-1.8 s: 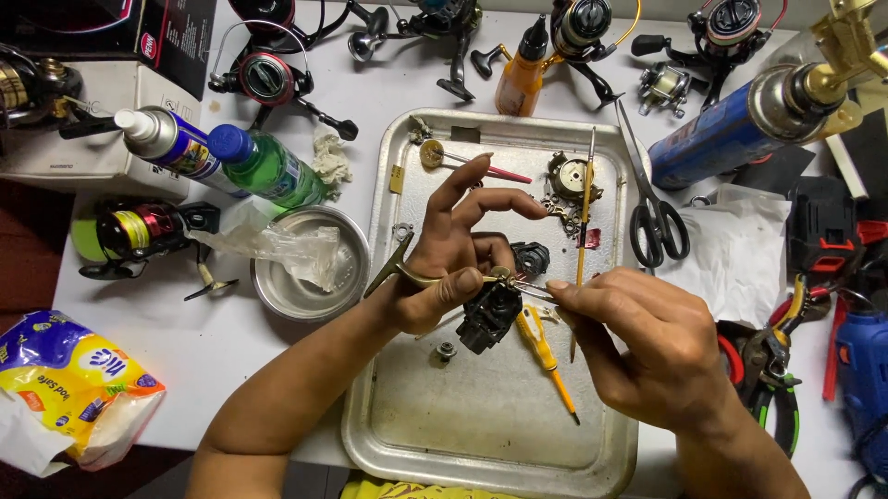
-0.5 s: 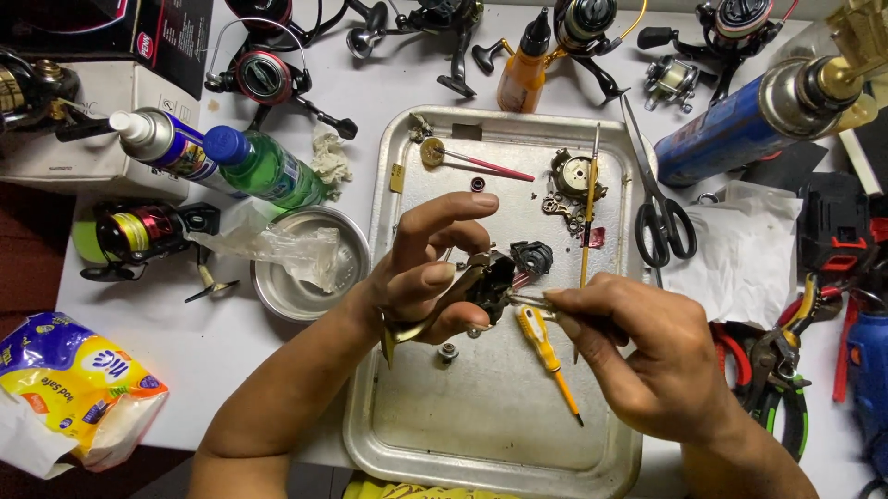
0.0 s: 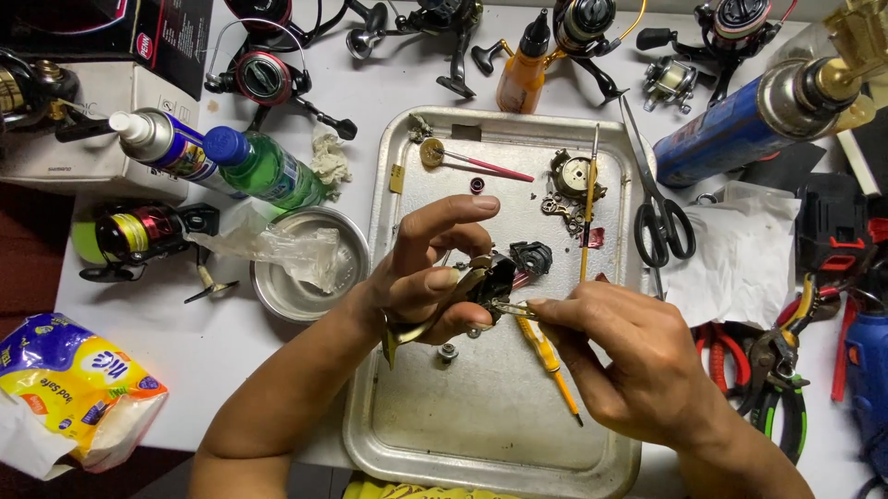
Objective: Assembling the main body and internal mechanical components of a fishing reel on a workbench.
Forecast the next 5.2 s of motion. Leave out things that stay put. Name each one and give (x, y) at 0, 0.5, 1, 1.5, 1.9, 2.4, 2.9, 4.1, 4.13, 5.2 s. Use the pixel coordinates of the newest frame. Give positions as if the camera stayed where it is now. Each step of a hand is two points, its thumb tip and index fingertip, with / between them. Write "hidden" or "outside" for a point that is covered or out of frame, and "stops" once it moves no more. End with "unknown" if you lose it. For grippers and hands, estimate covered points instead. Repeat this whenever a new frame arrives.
black and gold fishing reel body: (483, 287) (483, 290) (477, 297) (473, 298) (466, 300) (464, 298) (459, 263) (492, 279) stops
metal tweezers: (524, 310) (514, 311) (502, 317) (495, 316) (528, 315) (505, 320) (546, 290) (540, 278) (541, 278) (549, 280)
left hand: (479, 317)/(452, 280) (469, 307)/(434, 233) (456, 296)/(424, 200) (449, 281)/(412, 180) (446, 290)/(390, 180) (447, 274)/(385, 181) (429, 224)/(484, 189) (492, 248)/(541, 266) (496, 255)/(541, 267) (527, 308)/(541, 272)
right hand: (546, 326)/(537, 315) (548, 321)/(529, 309) (538, 327)/(515, 312) (527, 328)/(508, 313) (556, 324)/(542, 312) (529, 334)/(518, 315) (566, 308)/(561, 290) (565, 295)/(557, 281) stops

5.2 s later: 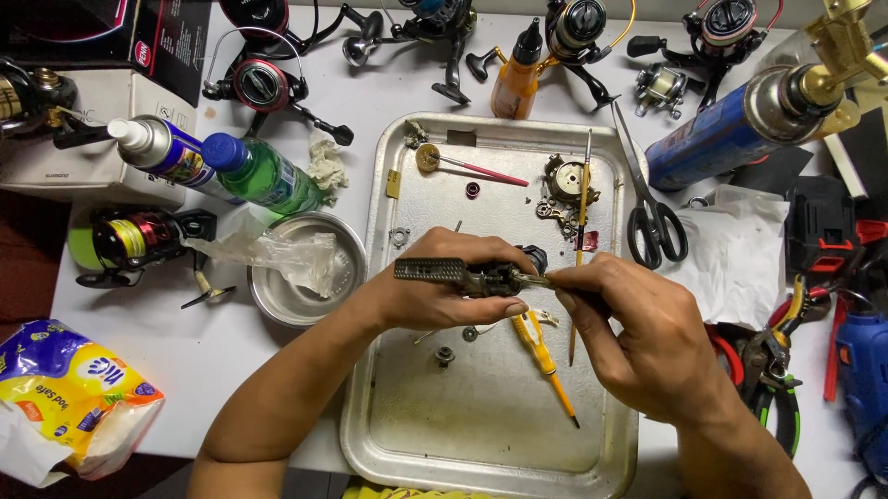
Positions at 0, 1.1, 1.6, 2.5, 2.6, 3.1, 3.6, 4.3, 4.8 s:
black and gold fishing reel body: (483, 279) (481, 280) (483, 293) (487, 306) (486, 308) (486, 296) (482, 290) (480, 301) (475, 283)
metal tweezers: (544, 283) (550, 285) (541, 295) (537, 302) (535, 304) (532, 296) (558, 290) (543, 305) (539, 289)
left hand: (523, 310)/(536, 274) (516, 313)/(501, 253) (508, 331)/(517, 266) (511, 339)/(527, 261) (510, 339)/(527, 260) (512, 326)/(530, 248) (509, 323)/(520, 231) (513, 332)/(528, 237) (511, 303)/(509, 218)
right hand: (564, 297)/(554, 280) (559, 299)/(550, 273) (578, 308)/(554, 285) (566, 308)/(549, 299) (563, 310)/(549, 300) (569, 319)/(546, 297) (589, 299)/(583, 290) (566, 311)/(547, 299) (576, 306)/(555, 288)

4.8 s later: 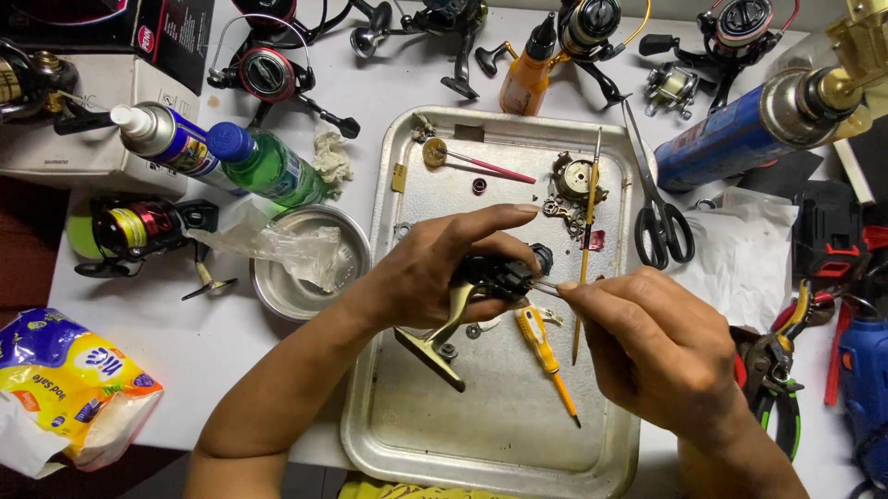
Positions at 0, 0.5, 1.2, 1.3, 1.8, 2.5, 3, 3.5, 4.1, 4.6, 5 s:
black and gold fishing reel body: (483, 281) (483, 269) (482, 265) (479, 272) (474, 261) (481, 268) (477, 250) (435, 210) (296, 210) (255, 224) (310, 231)
metal tweezers: (549, 288) (561, 271) (561, 248) (567, 237) (542, 273) (543, 271) (542, 265) (581, 223) (456, 125) (436, 116) (433, 117)
left hand: (518, 302)/(520, 216) (520, 283)/(522, 223) (515, 281)/(512, 238) (510, 285)/(511, 242) (505, 273)/(500, 230) (511, 302)/(513, 242) (508, 283)/(507, 249) (472, 236)/(464, 180) (266, 176)/(321, 133) (212, 179)/(280, 129) (296, 184)/(329, 144)
right hand: (587, 307)/(566, 288) (580, 275)/(567, 265) (588, 254)/(574, 244) (597, 245)/(584, 237) (566, 280)/(554, 271) (567, 276)/(555, 269) (582, 291)/(556, 267) (602, 239)/(591, 225) (466, 119)/(463, 116) (449, 94)/(468, 126) (439, 111)/(455, 124)

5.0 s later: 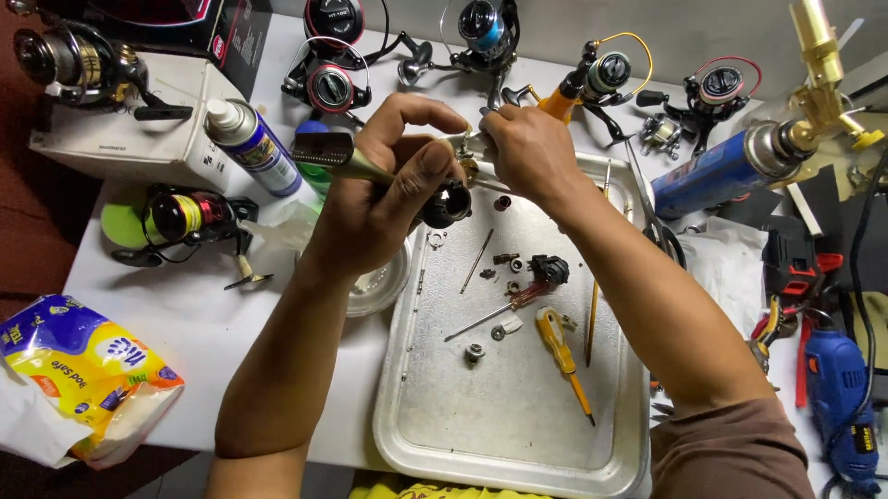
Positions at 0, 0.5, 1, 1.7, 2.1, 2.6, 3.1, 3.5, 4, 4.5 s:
black and gold fishing reel body: (437, 198) (496, 228) (546, 266) (555, 258) (552, 251) (556, 255) (573, 289) (581, 290) (561, 299) (573, 282)
metal tweezers: (477, 134) (600, 175) (613, 269) (615, 287) (612, 291) (605, 293) (639, 310) (650, 310) (602, 288) (601, 284)
left hand: (445, 154)/(457, 130) (513, 180)/(542, 181) (545, 222)/(582, 253) (536, 217)/(585, 254) (530, 206)/(589, 237) (553, 228)/(586, 229) (578, 325)/(592, 257) (590, 287)/(614, 258) (569, 288)/(561, 279) (577, 305)/(585, 245)
right hand: (483, 130)/(496, 142) (615, 179)/(609, 168) (637, 277)/(610, 276) (639, 288)/(609, 297) (637, 291)/(607, 299) (624, 294)/(605, 297) (617, 313)/(616, 309) (637, 308)/(614, 313) (601, 285)/(582, 268) (599, 277)/(584, 270)

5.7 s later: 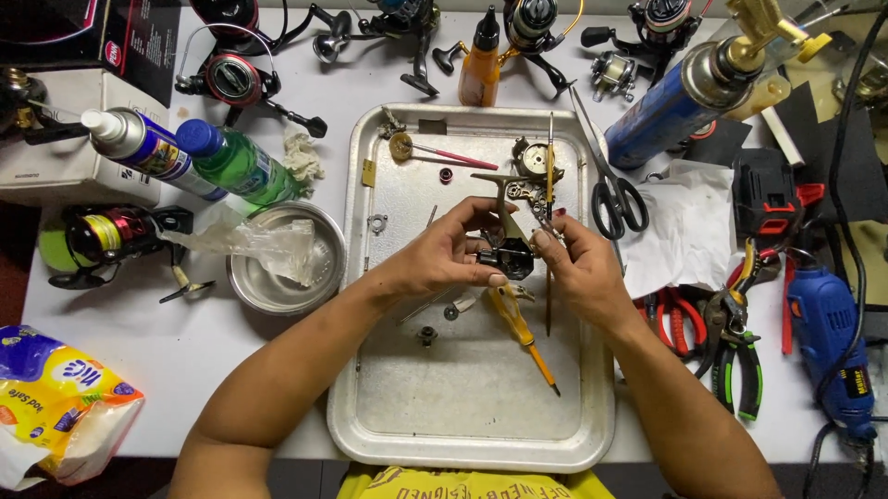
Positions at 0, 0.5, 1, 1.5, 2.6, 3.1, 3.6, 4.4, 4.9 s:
black and gold fishing reel body: (509, 249) (507, 250) (503, 244) (502, 271) (481, 305) (484, 303) (480, 297) stops
metal tweezers: (551, 230) (544, 236) (547, 249) (549, 260) (529, 300) (534, 304) (528, 309) (522, 309) (504, 321)
left hand: (502, 279)/(512, 204) (505, 277)/(509, 204) (501, 267)/(502, 198) (500, 300)/(502, 227) (464, 328)/(477, 265) (461, 320)/(479, 262) (463, 327)/(470, 251) (461, 319)/(468, 254) (465, 326)/(470, 265)
right hand: (539, 230)/(530, 243) (538, 239)/(533, 255) (534, 255)/(527, 238) (529, 261)/(526, 250) (523, 304)/(511, 300) (524, 307)/(512, 291) (527, 315)/(521, 301) (529, 312)/(523, 308) (506, 326)/(507, 317)

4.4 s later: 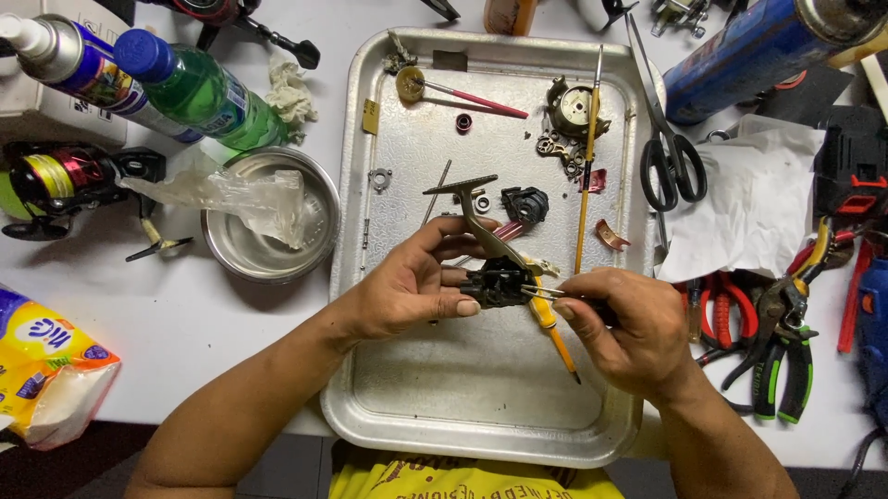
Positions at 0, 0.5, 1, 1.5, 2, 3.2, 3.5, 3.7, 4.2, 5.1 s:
black and gold fishing reel body: (497, 273) (500, 270) (493, 278) (489, 262) (488, 262) (451, 206) (447, 195) (445, 196) (457, 214) (452, 205)
metal tweezers: (552, 292) (530, 307) (525, 305) (571, 279) (560, 291) (541, 279) (498, 326) (476, 364) (483, 368) (483, 368)
left hand: (476, 300)/(489, 221) (480, 307)/(490, 235) (489, 304)/(504, 254) (473, 300)/(478, 220) (467, 299)/(476, 221) (444, 241)/(433, 182) (431, 232)/(420, 173) (433, 229)/(426, 173) (443, 245)/(443, 191) (435, 233)/(440, 184)
right hand: (562, 297)/(552, 291) (533, 313)/(533, 301) (526, 308)/(529, 305) (587, 285)/(577, 279) (566, 295)/(559, 283) (549, 282)/(538, 273) (492, 335)/(499, 322) (476, 368)/(488, 357) (525, 307)/(544, 312) (771, 195)/(777, 176)

